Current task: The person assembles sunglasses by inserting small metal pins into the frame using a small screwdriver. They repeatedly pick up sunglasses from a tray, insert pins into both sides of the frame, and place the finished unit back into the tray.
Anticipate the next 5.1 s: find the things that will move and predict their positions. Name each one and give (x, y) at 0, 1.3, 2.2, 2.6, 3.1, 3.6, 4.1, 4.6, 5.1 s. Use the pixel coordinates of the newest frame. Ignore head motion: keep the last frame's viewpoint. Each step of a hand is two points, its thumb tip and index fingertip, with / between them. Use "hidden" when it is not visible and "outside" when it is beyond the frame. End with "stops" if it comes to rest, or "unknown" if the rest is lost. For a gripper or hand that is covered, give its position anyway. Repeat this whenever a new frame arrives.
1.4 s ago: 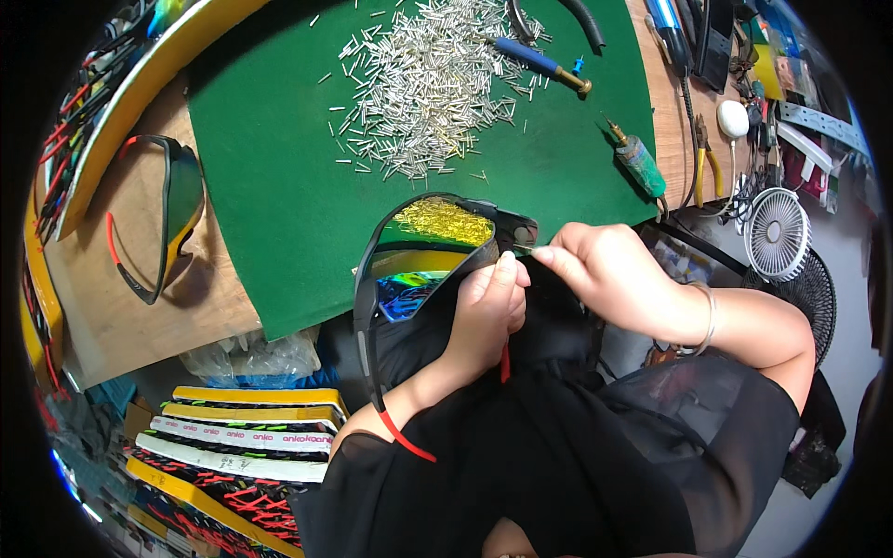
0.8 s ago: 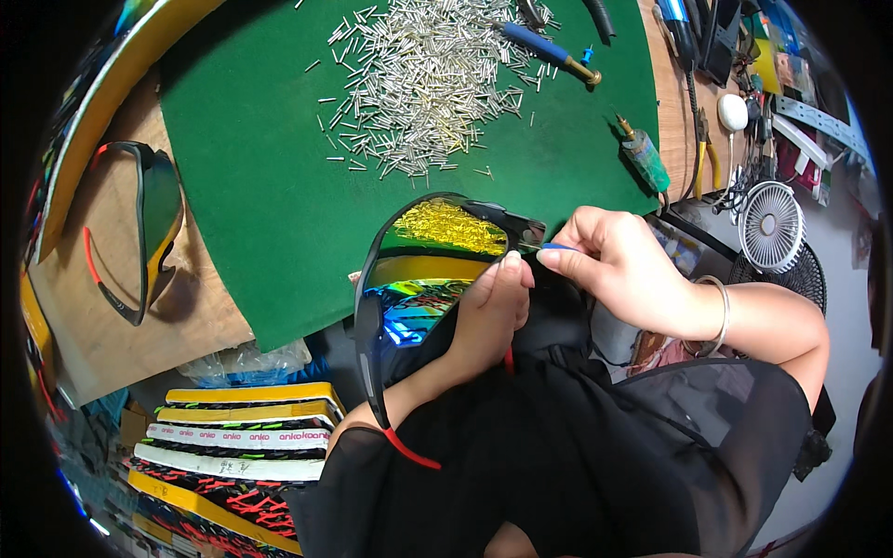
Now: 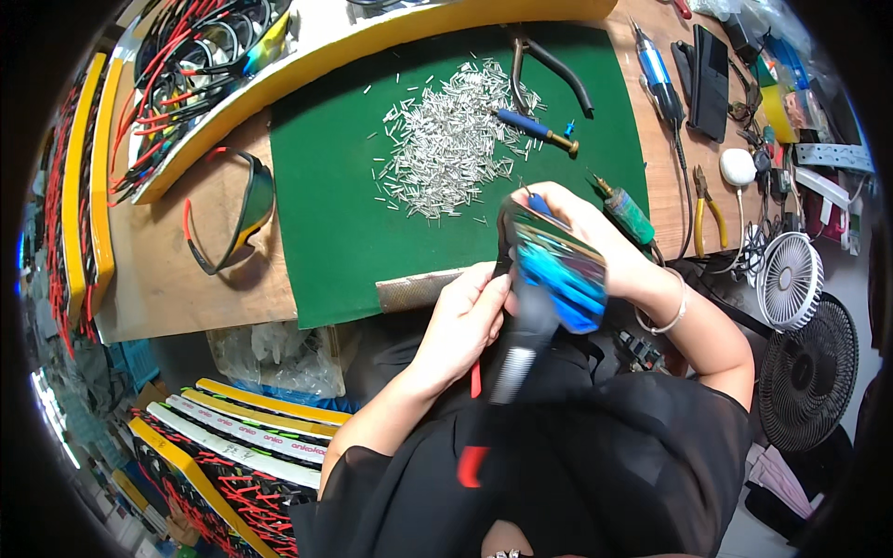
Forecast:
black sunglasses with red tips and mirrored lens: (553, 265) (319, 250) (315, 242) stops
black sunglasses with red tips and mirrored lens: (248, 209) (248, 209) (425, 289) (532, 263) (435, 251) (436, 256) (434, 269) (438, 276) (443, 301)
small blue-handled screwdriver: (541, 208) (496, 220) (577, 201) (677, 280) (529, 370) (548, 303) (547, 290) (543, 289) (533, 290)
left hand: (501, 277)/(515, 283) (309, 229)/(280, 207) (443, 313)/(455, 294) (479, 277)/(505, 238) (496, 292)/(515, 303) (500, 302)/(519, 305) (503, 299)/(517, 307) (503, 295)/(518, 307) (499, 293)/(519, 317)
right hand: (521, 249)/(513, 209) (490, 229)/(477, 230) (551, 225)/(520, 214) (614, 315)/(626, 283) (526, 346)/(516, 337) (560, 313)/(548, 287) (556, 293)/(546, 280) (551, 296)/(544, 281) (550, 298)/(548, 291)

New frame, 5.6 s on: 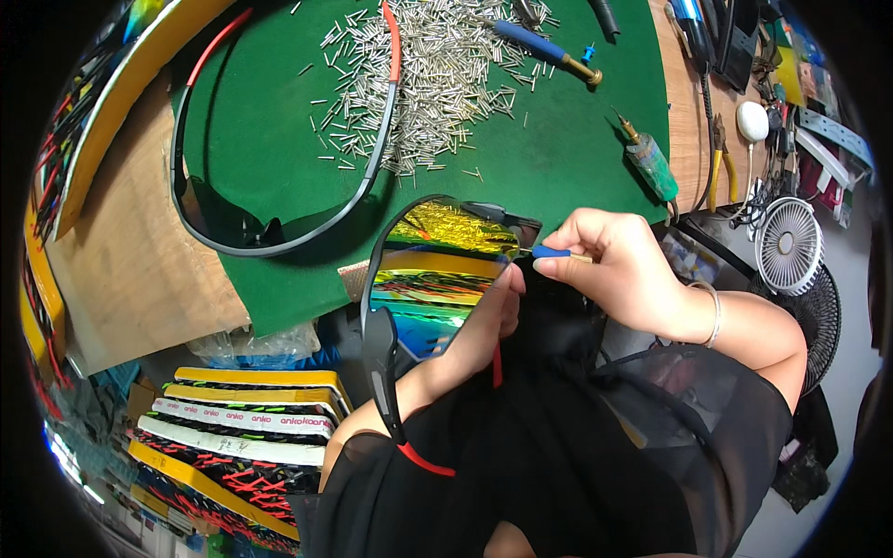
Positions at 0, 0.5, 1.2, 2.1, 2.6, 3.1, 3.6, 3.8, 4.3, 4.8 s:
black sunglasses with red tips and mirrored lens: (254, 237) (254, 237) (254, 237) (254, 237) (254, 237) (230, 257) hidden hidden outside hidden
black sunglasses with red tips and mirrored lens: (435, 272) (423, 183) (526, 157) (494, 330) (234, 275) (220, 270) hidden outside outside hidden
small blue-handled screwdriver: (555, 254) (626, 209) (565, 155) (592, 152) (535, 175) (534, 187) (537, 196) (541, 201) (535, 200) (514, 33)
left hand: (504, 256)/(517, 291) (508, 250)/(526, 261) (522, 259)/(530, 235) (478, 256)/(476, 212) (187, 233)/(186, 207) (185, 209)/(164, 177) unknown
right hand: (546, 266)/(557, 255) (609, 256)/(603, 205) (544, 196)/(531, 188) (544, 191)/(538, 177) (511, 200)/(507, 180) (518, 206)/(515, 186) (519, 208)/(517, 192) (520, 208)/(519, 190) (516, 211)/(516, 191) (510, 118)/(488, 70)

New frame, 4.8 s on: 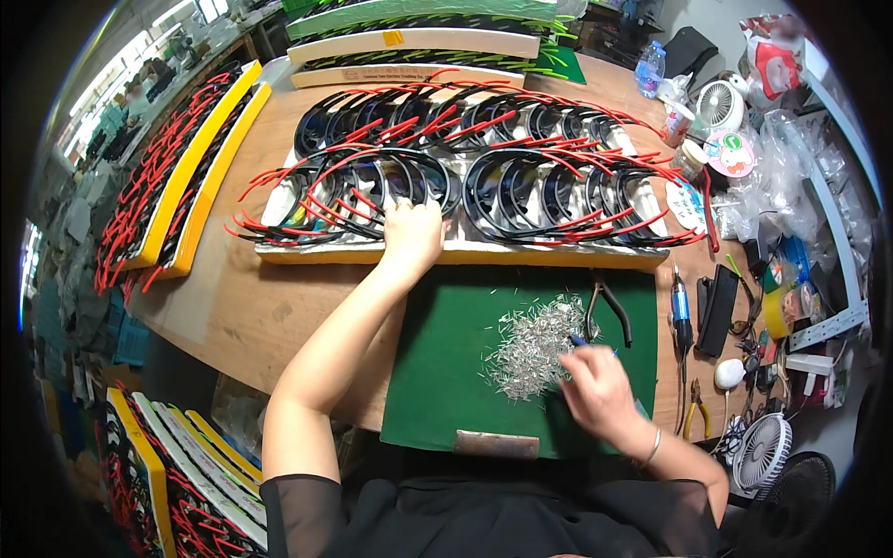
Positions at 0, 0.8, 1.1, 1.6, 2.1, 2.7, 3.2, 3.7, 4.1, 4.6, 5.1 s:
small blue-handled screwdriver: (579, 343) (572, 397) (572, 397) (572, 397) (572, 397) (572, 397) (572, 397) (567, 394) (574, 452) (564, 458) (558, 454)
black sunglasses with red tips and mirrored lens: (435, 188) (404, 171) (356, 314) (322, 339) (528, 461) (555, 490) (548, 504) (497, 509) (502, 511) (508, 514) (504, 523)
black sunglasses with red tips and mirrored lens: (446, 188) (421, 171) (373, 307) (336, 339) stops
left hand: (443, 222)/(427, 218) (390, 207)/(386, 192) (317, 364)/(317, 352) (283, 373)/(278, 360) (488, 454)/(498, 452) (568, 450)/(574, 441) (575, 473)/(579, 461) (538, 461)/(547, 466) (538, 455)/(551, 472) (539, 455)/(554, 470) (541, 459)/(558, 479)
right hand: (567, 381)/(565, 360) (487, 240)/(497, 215) (543, 368)/(544, 341) (541, 422)/(540, 399) (602, 410)/(582, 417) (588, 500)/(585, 480) (587, 429)/(594, 424) (568, 402)/(578, 389) (580, 459)/(565, 445) (567, 465)/(557, 454) (561, 477)/(572, 461)

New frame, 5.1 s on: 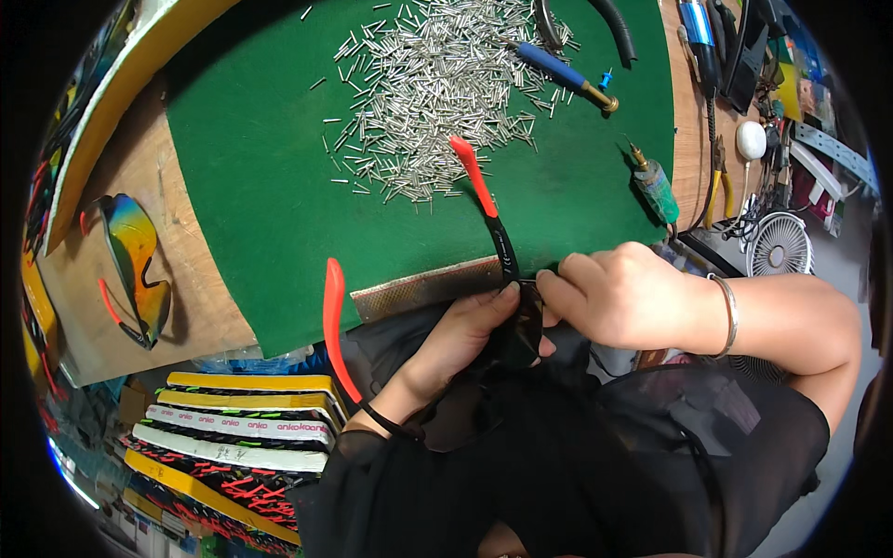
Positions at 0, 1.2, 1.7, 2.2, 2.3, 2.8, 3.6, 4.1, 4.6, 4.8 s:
small blue-handled screwdriver: (541, 282) (662, 327) (544, 226) (551, 229) (575, 232) (645, 241) (717, 274) (624, 224) (566, 273) (551, 277)
black sunglasses with red tips and mirrored lens: (488, 374) (420, 314) (207, 275) (167, 253) stops
black sunglasses with red tips and mirrored lens: (137, 268) (137, 268) (137, 268) (108, 308) (92, 312) (530, 354) (521, 357) (528, 372) (475, 363) (472, 363)
left hand: (512, 280)/(546, 300) (352, 230)/(336, 185) (141, 191)/(123, 176) (139, 334)/(127, 326) (147, 376)/(125, 358) (472, 350)/(506, 334) (540, 272)/(534, 231) (550, 298)/(552, 274) (499, 277)/(522, 289) (494, 280)/(520, 292)
right hand: (554, 316)/(567, 286) (580, 357)/(587, 332) (515, 237)/(509, 220) (527, 238)/(519, 224) (546, 237)/(537, 223) (620, 245)/(585, 245) (653, 282)/(661, 232) (570, 238)/(576, 223) (567, 281)/(541, 262) (561, 283)/(530, 271)

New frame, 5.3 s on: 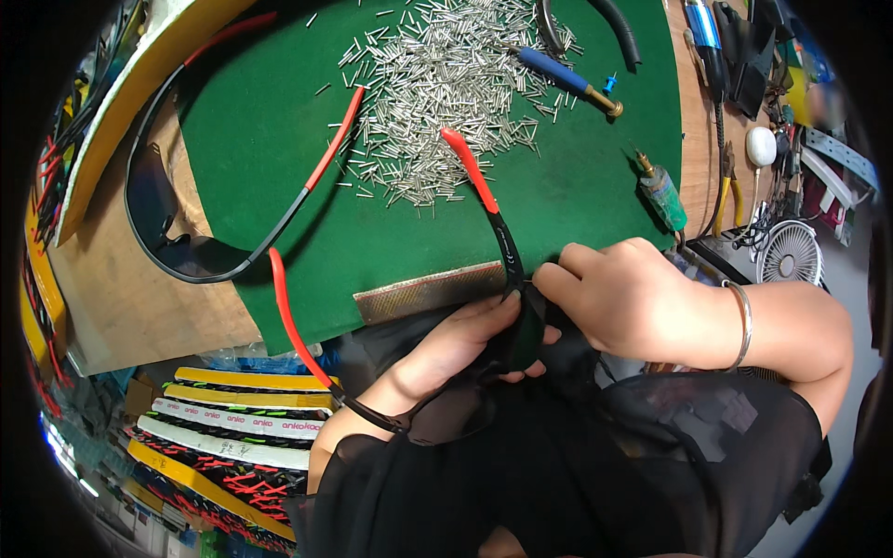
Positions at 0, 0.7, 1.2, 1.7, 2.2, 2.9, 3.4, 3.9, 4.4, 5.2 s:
small blue-handled screwdriver: (539, 279) (571, 251) (571, 224) (561, 229) (569, 236) (560, 226) (566, 227) (564, 225) (594, 206) hidden
black sunglasses with red tips and mirrored lens: (170, 244) (170, 244) (196, 222) hidden hidden hidden hidden hidden hidden hidden
black sunglasses with red tips and mirrored lens: (486, 379) (280, 384) (182, 232) hidden hidden hidden hidden hidden hidden hidden
black sunglasses with red tips and mirrored lens: hidden hidden hidden hidden hidden hidden (190, 278) (169, 263) (84, 289) (518, 258)
black sunglasses with red tips and mirrored lens: hidden hidden hidden hidden hidden hidden (197, 287) (158, 252) stops
left hand: (511, 290)/(541, 304) (228, 325)/(238, 290) (163, 203)/(151, 206) unknown
right hand: (564, 317)/(564, 288) (569, 265)/(559, 246) (565, 236)/(557, 217) (555, 239)/(551, 217) (557, 243)/(560, 221) (553, 230)/(558, 210) (554, 235)/(558, 214) (555, 235)/(559, 216) (586, 218)/(581, 198) (612, 391)/(622, 388)

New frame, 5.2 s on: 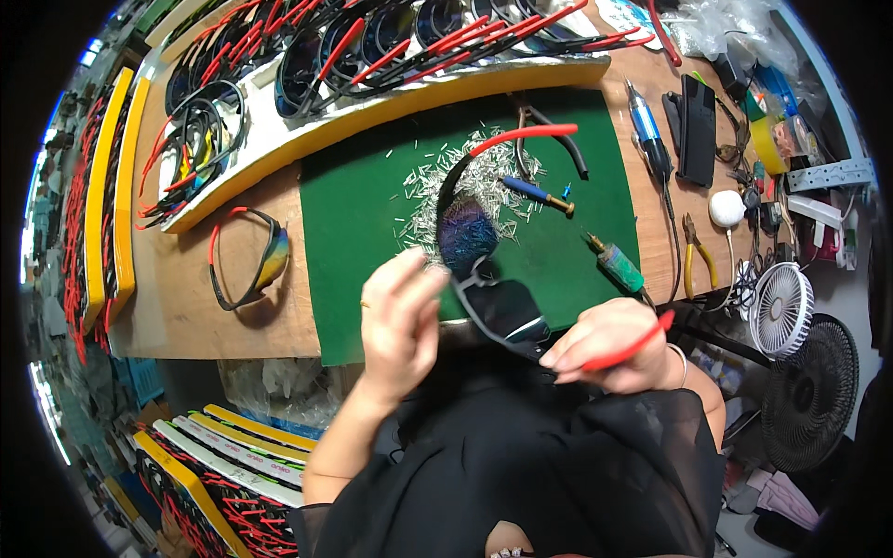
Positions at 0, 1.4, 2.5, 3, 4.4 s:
small blue-handled screwdriver: hidden (547, 351) (547, 346) (544, 329) (537, 327)
black sunglasses with red tips and mirrored lens: (481, 276) (455, 307) (469, 318) (440, 328) (441, 332)
left hand: (438, 304)/(446, 280) (508, 332)/(527, 365) (512, 332)/(532, 363) (503, 330)/(523, 354) (505, 330)/(519, 356)
right hand: (559, 376)/(558, 363) (556, 359)/(547, 342) (551, 354)/(567, 352) (540, 336)/(556, 335) (546, 340)/(561, 329)

